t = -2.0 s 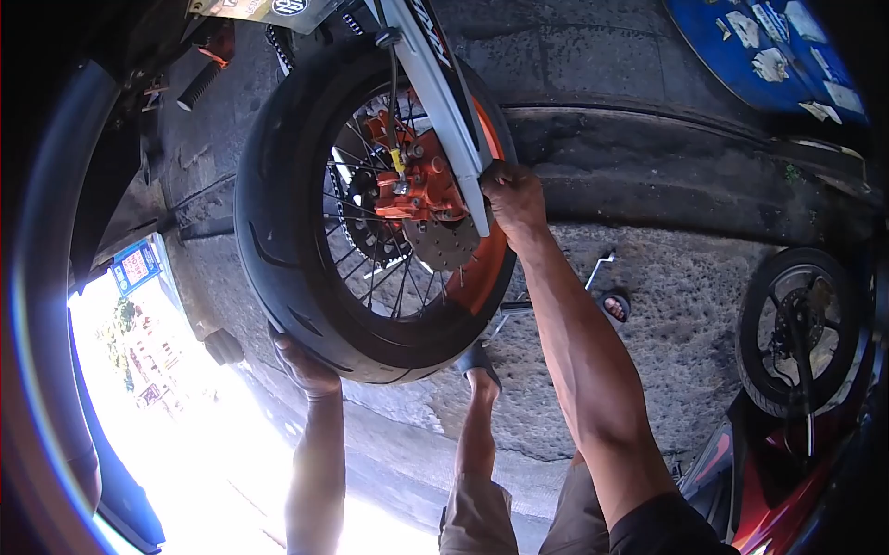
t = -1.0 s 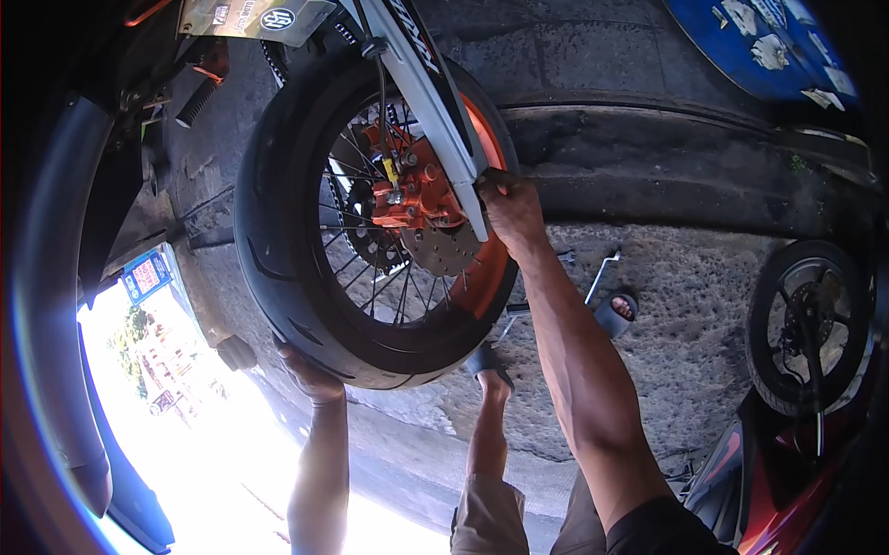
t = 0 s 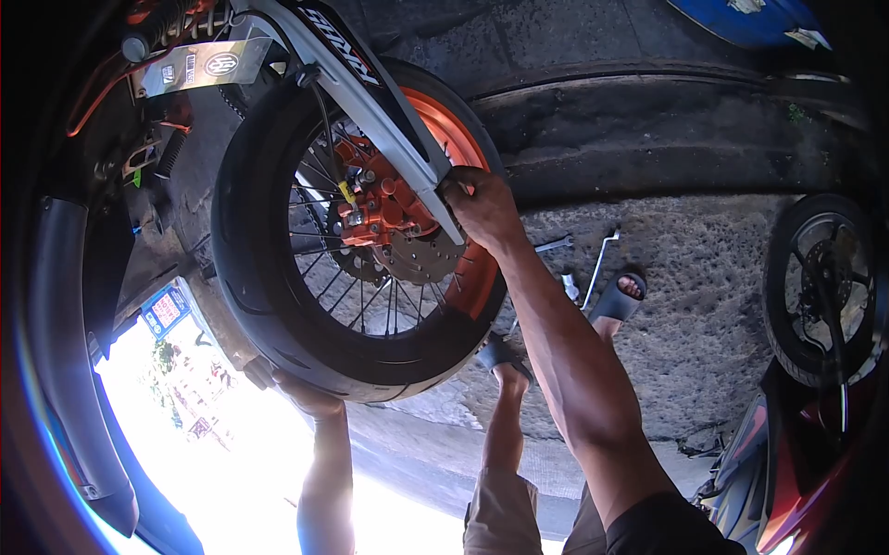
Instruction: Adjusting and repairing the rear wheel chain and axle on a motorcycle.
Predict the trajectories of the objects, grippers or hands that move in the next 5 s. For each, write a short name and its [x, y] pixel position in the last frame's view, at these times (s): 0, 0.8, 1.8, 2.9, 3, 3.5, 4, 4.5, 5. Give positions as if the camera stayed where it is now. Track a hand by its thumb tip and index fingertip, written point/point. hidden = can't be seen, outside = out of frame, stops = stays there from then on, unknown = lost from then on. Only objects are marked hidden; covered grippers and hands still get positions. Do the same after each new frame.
left hand: [271, 375]/[276, 342] [262, 360]/[273, 327] [271, 366]/[286, 352] [272, 370]/[286, 348] [273, 371]/[287, 350] stops
right hand: [445, 186]/[446, 189] [441, 178]/[446, 169] [442, 186]/[443, 184] [446, 197]/[450, 194] [447, 194]/[453, 191] [450, 187]/[447, 192] [460, 191]/[456, 185] [446, 187]/[443, 188] [446, 189]/[444, 191]

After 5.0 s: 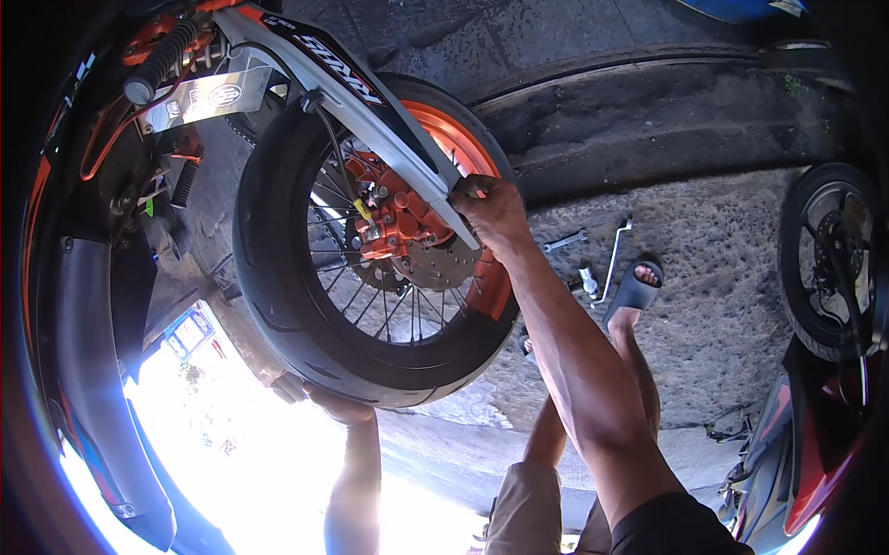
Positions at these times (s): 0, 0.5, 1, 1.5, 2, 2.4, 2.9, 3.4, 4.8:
rear wheel with orange and black rim: [378, 241] [380, 242] [382, 240] [381, 241] [380, 241] [387, 247] [398, 247] stops
ball-peen hammer: hidden hidden hidden hidden hidden hidden [571, 294] [580, 294] [587, 309]
thin metal rod: hidden hidden hidden hidden hidden hidden [543, 320] [546, 302] [543, 305]
left hand: [305, 389]/[318, 369] [308, 387]/[315, 370] [301, 389]/[316, 364] [300, 392]/[307, 356] [311, 388]/[315, 363] [305, 378]/[317, 355] [406, 359]/[402, 348] [543, 310]/[530, 298] [517, 297]/[509, 285]
right hand: [457, 196]/[456, 199] [456, 195]/[455, 197] [460, 199]/[459, 201] [463, 200]/[465, 192] [454, 200]/[459, 197] [503, 193]/[502, 186] [590, 339]/[601, 326] [561, 299]/[567, 295] [561, 312]/[569, 303]

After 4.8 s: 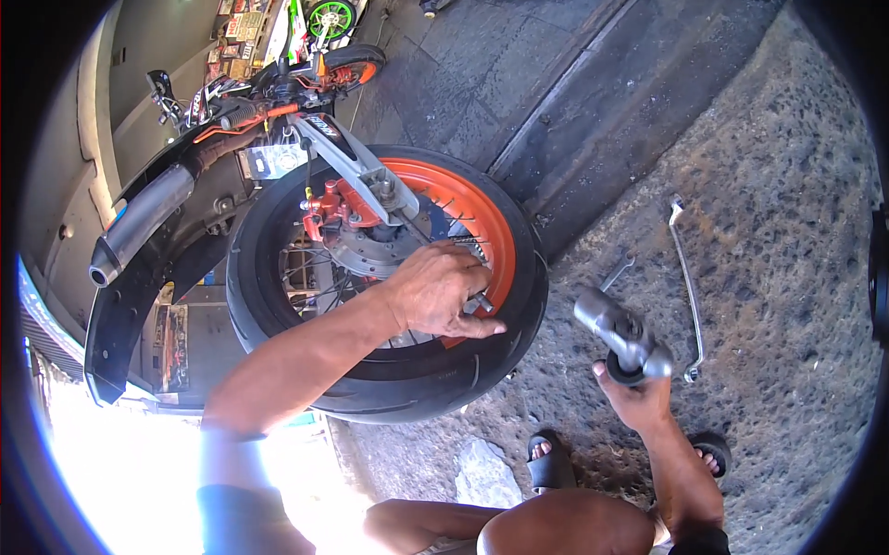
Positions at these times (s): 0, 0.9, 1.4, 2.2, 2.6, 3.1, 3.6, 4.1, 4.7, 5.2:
ball-peen hammer: [624, 340] [568, 392] [569, 415] [538, 333] [544, 346] [532, 333] [600, 308] [630, 342] [628, 341] [602, 299]
thin metal rod: [442, 261] [443, 259] [447, 254] [452, 255] [453, 260] [457, 256] [466, 253] [610, 413] [539, 375] [460, 253]
left hand: [483, 317]/[465, 293] [460, 298]/[468, 285] [461, 286]/[467, 277] [462, 288]/[463, 276] [461, 282]/[464, 269] [460, 283]/[464, 275] [478, 286]/[479, 281] [639, 411]/[619, 410] [607, 432]/[573, 422] [484, 281]/[465, 279]
right hand: [595, 369]/[608, 352] [544, 376]/[554, 366] [526, 363]/[541, 355] [542, 339]/[547, 342] [538, 347]/[550, 341] [534, 349]/[540, 342] [590, 341]/[604, 325] [654, 371]/[662, 355] [642, 375]/[656, 357] [569, 334]/[578, 317]

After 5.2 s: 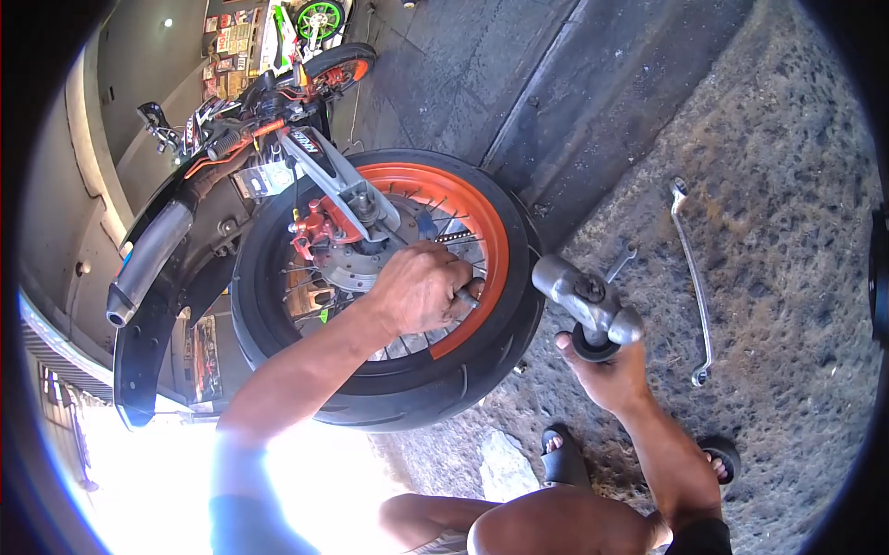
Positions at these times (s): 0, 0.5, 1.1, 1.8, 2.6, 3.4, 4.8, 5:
ball-peen hammer: [590, 308] [553, 351] [523, 338] [648, 321] [636, 354] [559, 458] [545, 447] [545, 447]
thin metal rod: [431, 272] [430, 275] [434, 274] [536, 363] hidden [505, 395] [438, 335] [437, 333]
left hand: [469, 291]/[449, 290] [449, 305]/[450, 292] [451, 302]/[449, 293] [585, 398]/[566, 392] [537, 395]/[536, 389] [500, 403]/[506, 386] [427, 314]/[448, 321] [424, 310]/[441, 319]
right hand: [559, 343]/[570, 323] [540, 376]/[548, 367] [528, 365]/[529, 357] [631, 352]/[639, 350] [653, 372]/[661, 355] [561, 490]/[582, 479] [455, 371]/[466, 357] [454, 364]/[462, 352]

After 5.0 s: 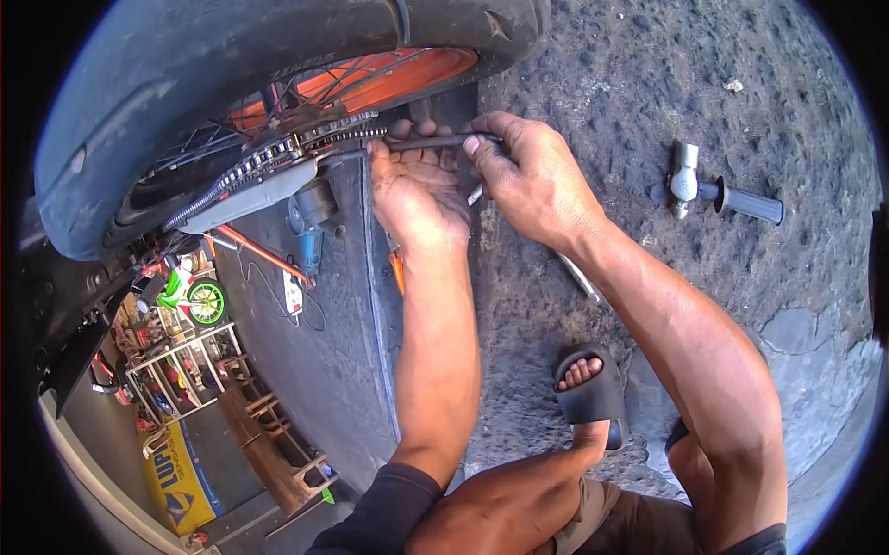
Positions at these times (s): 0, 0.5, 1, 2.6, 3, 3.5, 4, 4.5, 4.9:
rear wheel with orange and black rim: [285, 97] [285, 97] [285, 97] [285, 97] [285, 97] [285, 97] [330, 74] [211, 117] [214, 85]
ball-peen hammer: [717, 191] [717, 191] [681, 200] [609, 202] [623, 213] [654, 208] [640, 230] stops
thin metal rod: [414, 144] [410, 145] [414, 143] [404, 153] [412, 153] [485, 202] [600, 209] stops
left hand: [373, 142]/[407, 123] [393, 114]/[404, 140] [386, 115]/[400, 150] [399, 117]/[405, 150] [410, 118]/[418, 143] [483, 176]/[495, 191] [289, 247]/[315, 210] [224, 202]/[266, 187] [224, 198]/[271, 191]
right hand: [478, 144]/[474, 141] [755, 246]/[750, 188] [657, 248]/[657, 240] [565, 238]/[574, 250] [604, 248]/[613, 248] [660, 218]/[679, 217] unknown

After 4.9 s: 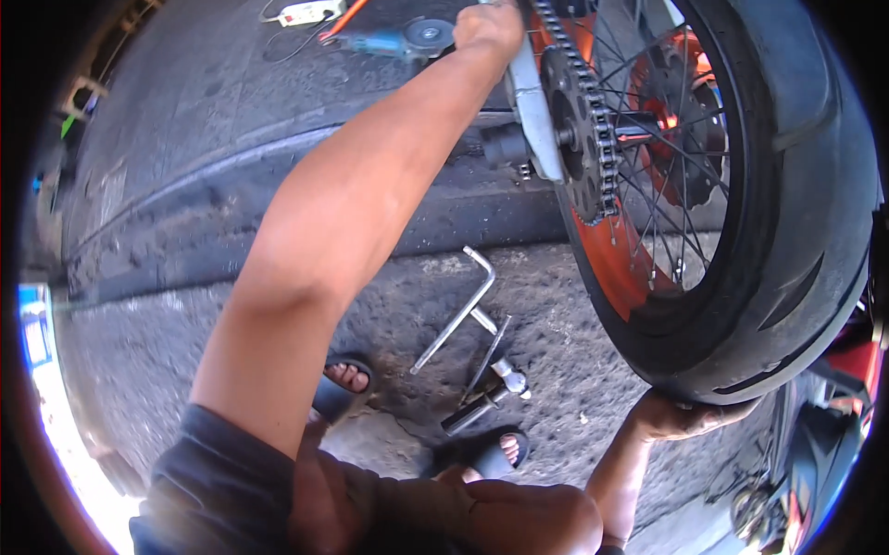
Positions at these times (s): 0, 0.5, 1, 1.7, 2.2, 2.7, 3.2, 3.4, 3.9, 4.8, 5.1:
rear wheel with orange and black rim: [702, 173] [707, 170] [708, 138] [721, 144] stops
drive chain: [593, 104] [593, 104] [593, 104] [615, 14] [606, 54] [610, 51] [599, 66] [588, 63] [596, 73] [571, 51] [564, 53]
left hand: outside/[481, 23] [440, 158]/[420, 172] [538, 156]/[523, 134] [565, 195]/[586, 192] [553, 177]/[594, 191] [564, 173]/[598, 191] [569, 188]/[608, 180] [564, 180]/[610, 163] [618, 229]/[639, 218] [612, 247]/[579, 97] [617, 242]/[607, 101]
right hand: [715, 425]/[759, 386] [741, 415]/[796, 386] [868, 348]/[866, 323] unknown

